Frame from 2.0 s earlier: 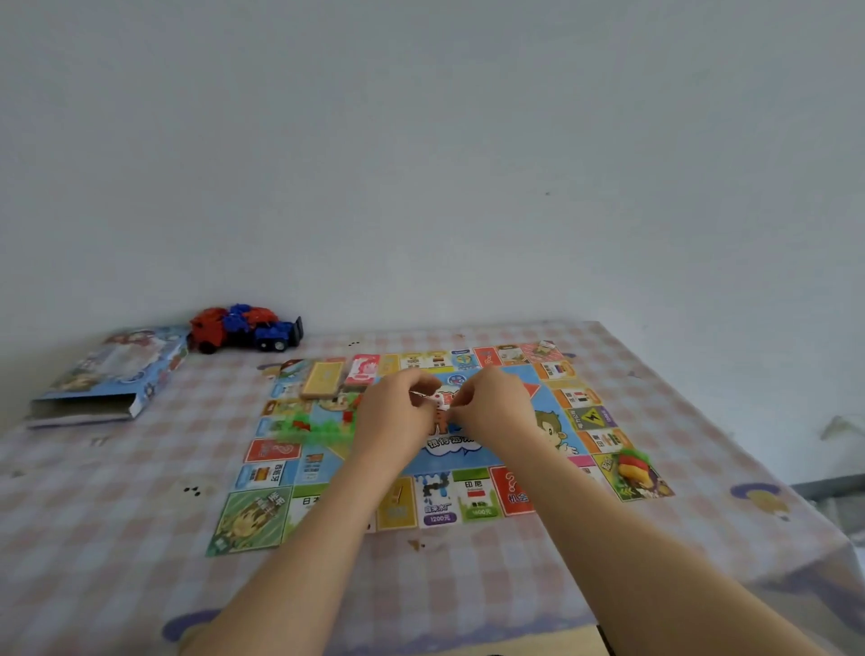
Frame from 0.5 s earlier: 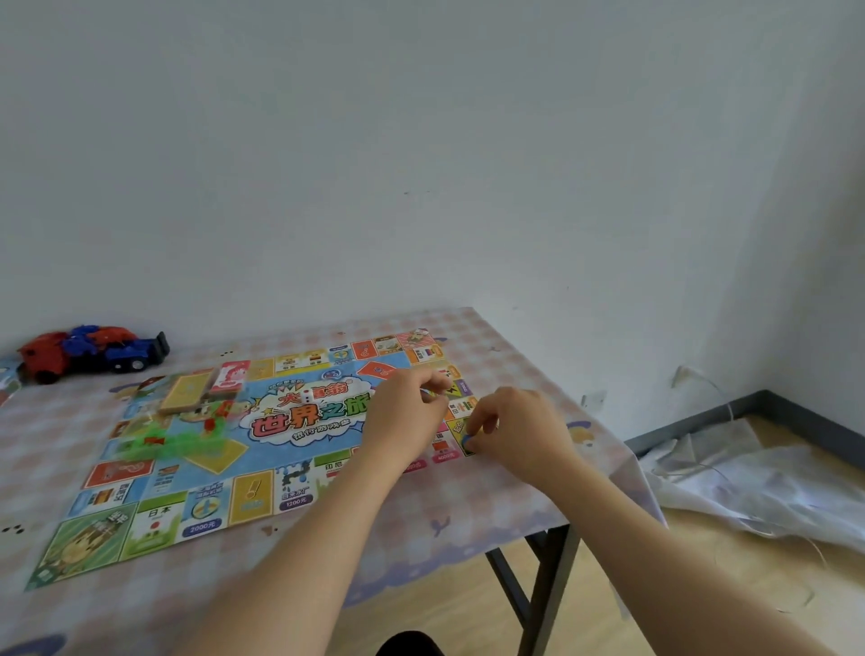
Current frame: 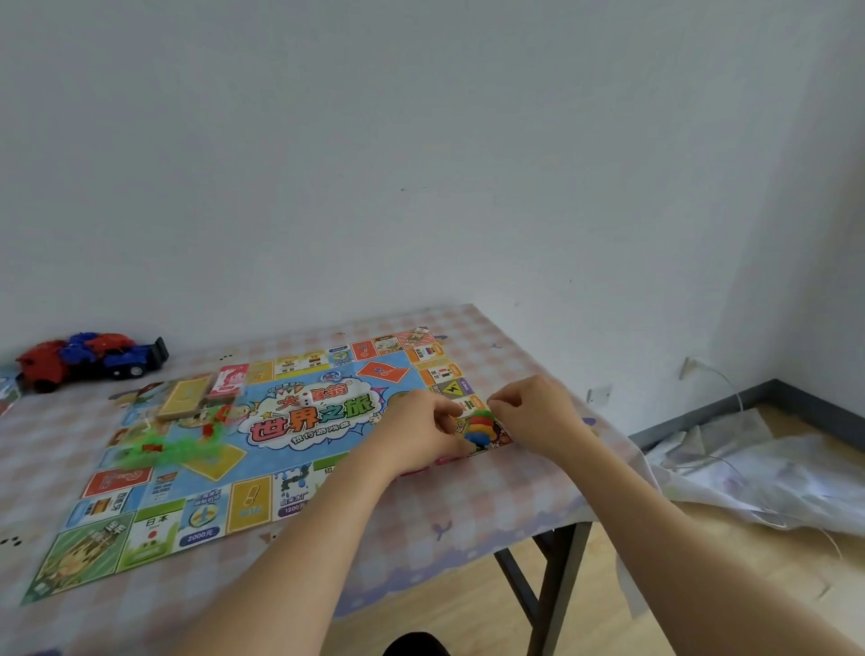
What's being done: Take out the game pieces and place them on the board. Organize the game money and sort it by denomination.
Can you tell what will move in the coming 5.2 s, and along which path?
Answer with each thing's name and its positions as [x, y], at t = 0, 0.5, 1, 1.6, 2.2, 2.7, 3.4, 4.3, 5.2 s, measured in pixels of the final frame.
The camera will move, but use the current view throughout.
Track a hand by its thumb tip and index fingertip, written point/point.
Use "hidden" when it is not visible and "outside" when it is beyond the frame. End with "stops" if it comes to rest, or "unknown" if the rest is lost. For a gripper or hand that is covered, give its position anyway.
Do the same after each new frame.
clear plastic tray with yellow cards and green and red houses: [184, 419] [184, 419] [184, 419] [184, 419] [184, 419] [171, 418] [167, 427] [163, 424] [88, 435]
stack of mixed game money with blue card: [228, 380] [228, 380] [228, 380] [228, 380] [228, 380] [210, 373] [207, 376] [225, 378] [190, 365]
left hand: [475, 444]/[465, 402] [462, 412]/[457, 384] [337, 367]/[339, 343] [169, 370]/[171, 350] [162, 373]/[151, 354] [149, 373]/[171, 376] [158, 389]/[170, 383] [164, 389]/[176, 385] [94, 402]/[102, 389]
right hand: [497, 399]/[486, 409] [509, 387]/[490, 396] [369, 368]/[350, 371] [224, 379]/[223, 359] [224, 385]/[217, 355] [217, 380]/[197, 354] [180, 381]/[189, 358] [200, 378]/[204, 370] [189, 367]/[179, 357]

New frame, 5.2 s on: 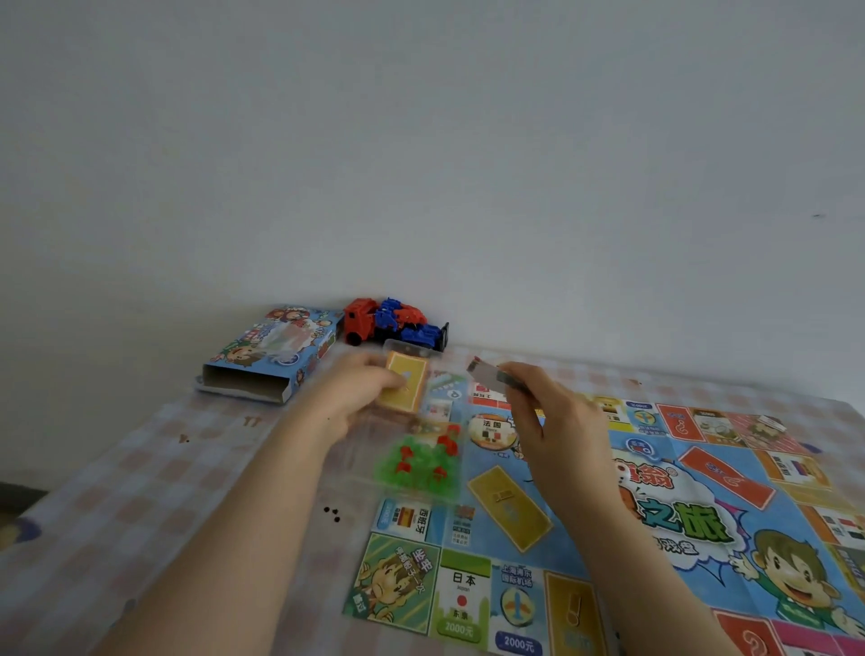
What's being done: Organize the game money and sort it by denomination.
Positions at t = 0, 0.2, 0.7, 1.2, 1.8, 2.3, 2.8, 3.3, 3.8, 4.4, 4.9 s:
clear plastic tray with yellow cards and green and red houses: [406, 426] [371, 417] stops
stack of mixed game money with blue card: [492, 375] [483, 377] [483, 378] [521, 364] [530, 421] [537, 411] [550, 407] [529, 391] [523, 386] stops
left hand: [402, 381]/[407, 368] [371, 372]/[369, 363] [399, 339]/[391, 323] [519, 346]/[533, 358] [548, 408]/[551, 394] [565, 415]/[562, 406] [583, 426]/[578, 415] [574, 420]/[564, 398] stops
right hand: [511, 387]/[502, 372] [503, 390]/[493, 372] [503, 387]/[493, 371] [542, 374]/[529, 352] [566, 403]/[559, 373] [561, 398]/[560, 389] [576, 380]/[579, 388] [576, 385]/[576, 393] [569, 386]/[579, 397] [572, 385]/[572, 390] [579, 382]/[575, 384]

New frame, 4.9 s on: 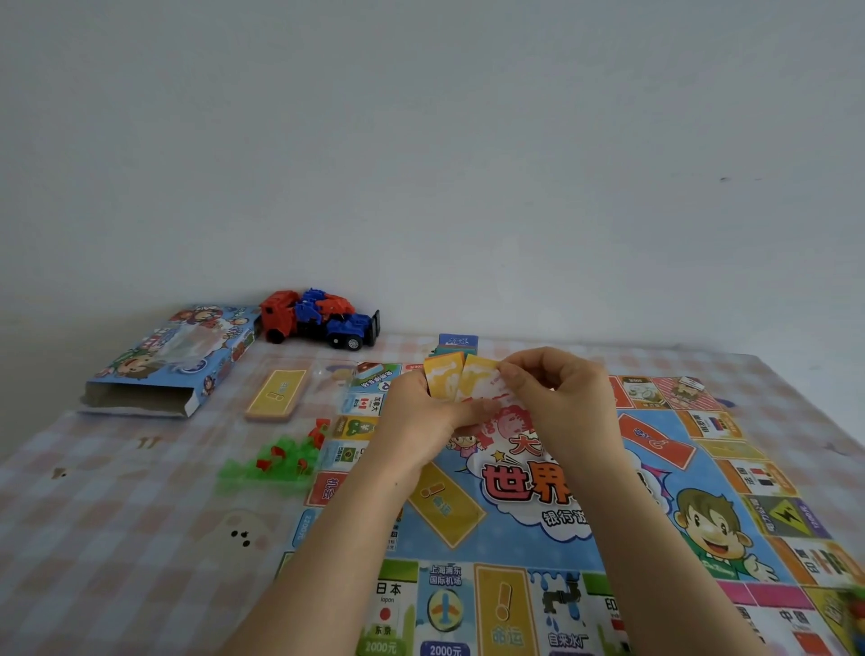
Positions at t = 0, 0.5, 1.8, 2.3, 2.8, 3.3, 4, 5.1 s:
stack of mixed game money with blue card: [454, 372] [436, 366] [446, 379] [449, 375] [449, 376] [448, 375] [447, 375] [442, 371]
pink game banknotes: [506, 403] [489, 384] [535, 417] stops
yellow game banknotes: [459, 376] [442, 370] [458, 385] [490, 389] [489, 391] [500, 399] [503, 395] [497, 455]
orange game banknotes: hidden hidden hidden hidden [436, 380] [445, 378] [444, 377] [462, 380]
left hand: [504, 400]/[489, 381] [489, 390]/[473, 373] [482, 382]/[475, 377] [477, 384]/[481, 376] [499, 396]/[478, 383] [490, 396]/[482, 382] [495, 404]/[483, 387] [479, 382]/[465, 376]
right hand: [506, 362]/[501, 365] [501, 374]/[501, 374] [544, 355]/[544, 349] [506, 367]/[507, 376] [502, 375]/[504, 365] [498, 380]/[502, 374] [505, 378]/[509, 377] [505, 360]/[506, 365]

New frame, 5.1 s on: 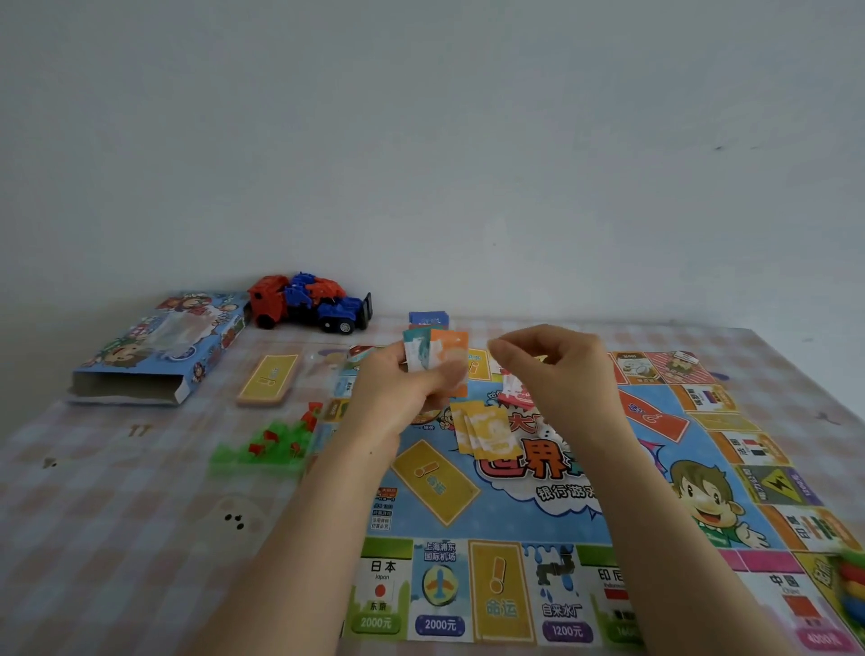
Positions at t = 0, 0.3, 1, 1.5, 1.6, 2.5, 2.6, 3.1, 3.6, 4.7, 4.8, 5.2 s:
stack of mixed game money with blue card: [430, 350] [450, 348] [447, 362] [462, 364] [468, 366] [453, 355] [448, 354] [444, 352] [452, 343] [455, 341] [457, 342] [444, 343]
orange game banknotes: [450, 358] [482, 370] [535, 372] [589, 425] stops
teal 100 game banknotes: [418, 348] [450, 350] [448, 367] [464, 370] [472, 373] [493, 378] [491, 378] [497, 376] [493, 375] [497, 372] [499, 371] [507, 361]
left hand: [468, 360]/[454, 355] [485, 362]/[479, 353] [466, 366]/[474, 359] [486, 372]/[480, 356] [495, 378]/[484, 359] [481, 367]/[478, 358] [484, 370]/[473, 357] [465, 356]/[447, 327] [464, 353]/[435, 308] [484, 356]/[484, 359] [482, 355]/[489, 361] [460, 346]/[475, 347]
right hand: [494, 337]/[495, 342] [497, 345]/[498, 354] [543, 347]/[546, 335] [589, 357]/[583, 354] [559, 330]/[557, 339] [503, 357]/[509, 355] [501, 358]/[505, 354] [512, 354]/[516, 354] [507, 357]/[509, 350] [509, 350]/[511, 346] [512, 349]/[513, 347] [522, 346]/[523, 343]

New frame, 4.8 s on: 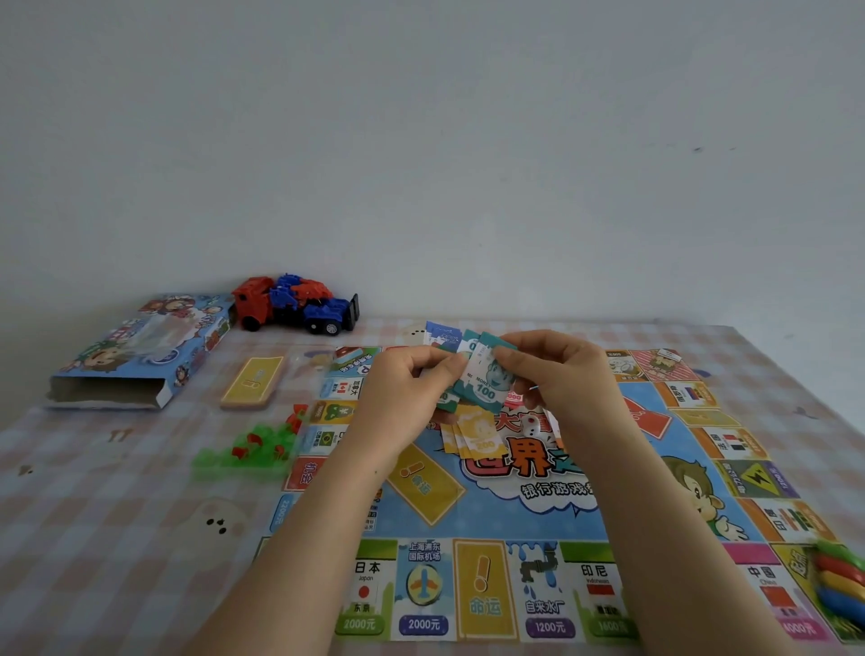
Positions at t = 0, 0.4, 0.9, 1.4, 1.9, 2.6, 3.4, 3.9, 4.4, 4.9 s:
stack of mixed game money with blue card: [441, 342] [427, 343] [363, 330] [401, 346] [438, 358] [423, 343] [412, 339] [421, 344] [429, 345] [418, 344]
teal 100 game banknotes: [482, 371] [491, 361] [429, 438] [412, 470] stops
green 1000 game banknotes: hidden [435, 368] [367, 336] [407, 355] [455, 376] [462, 377] stops
left hand: [465, 355]/[472, 361] [444, 346]/[459, 347] [374, 328]/[345, 293] [423, 354]/[411, 333] [456, 366]/[459, 357] [458, 360]/[448, 346] [455, 354]/[439, 341] [453, 374]/[447, 351] [456, 362]/[454, 351] [447, 357]/[441, 347]
right hand: [496, 349]/[496, 347] [505, 345]/[507, 343] [425, 408]/[423, 397] [460, 350]/[455, 356] [476, 347]/[475, 355] [468, 349]/[472, 360] [467, 348]/[468, 356] [473, 348]/[476, 338] [478, 353]/[483, 354] [479, 355]/[480, 343]

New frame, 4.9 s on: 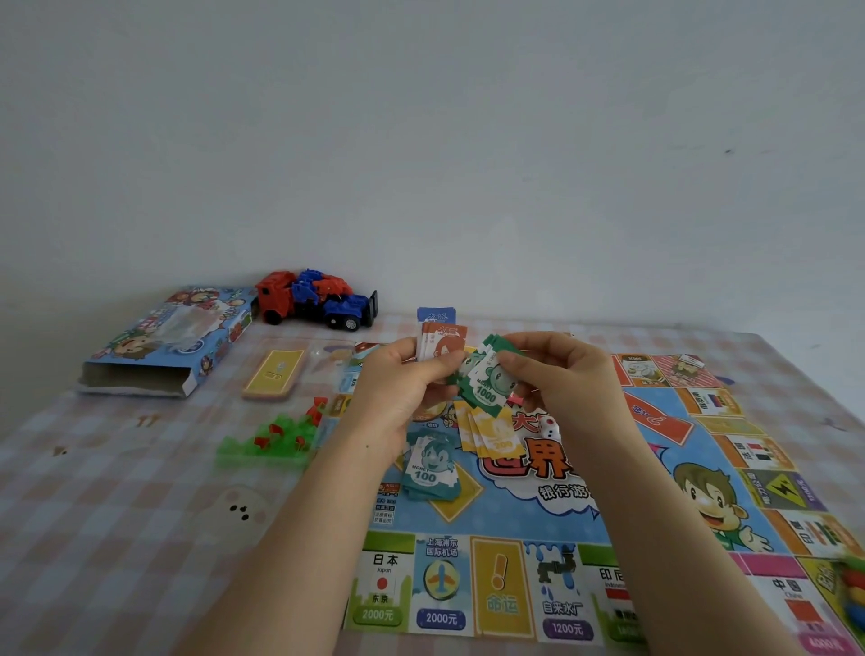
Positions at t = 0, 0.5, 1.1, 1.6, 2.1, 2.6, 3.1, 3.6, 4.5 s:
stack of mixed game money with blue card: [439, 342] [437, 349] [457, 356] [473, 361] [455, 349] [454, 348] [452, 345] [449, 349] [401, 337]
green 1000 game banknotes: [487, 375] [516, 443] [525, 501] stops
brown 50 game banknotes: [441, 346] [436, 355] [458, 362] [475, 371] [484, 376] [486, 376] [487, 382] [493, 376] [484, 352]
left hand: [468, 356]/[462, 346] [452, 349]/[462, 344] [483, 369]/[478, 358] [507, 389]/[492, 364] [483, 369]/[479, 357] [486, 368]/[478, 357] [481, 356]/[478, 356] [464, 344]/[470, 341] [409, 335]/[417, 326]
right hand: [500, 355]/[502, 343] [512, 419]/[502, 404] [520, 361]/[520, 371] [508, 331]/[502, 356] [495, 352]/[496, 360] [495, 352]/[496, 357] [495, 354]/[495, 358] [499, 355]/[501, 359] [499, 330]/[493, 322]

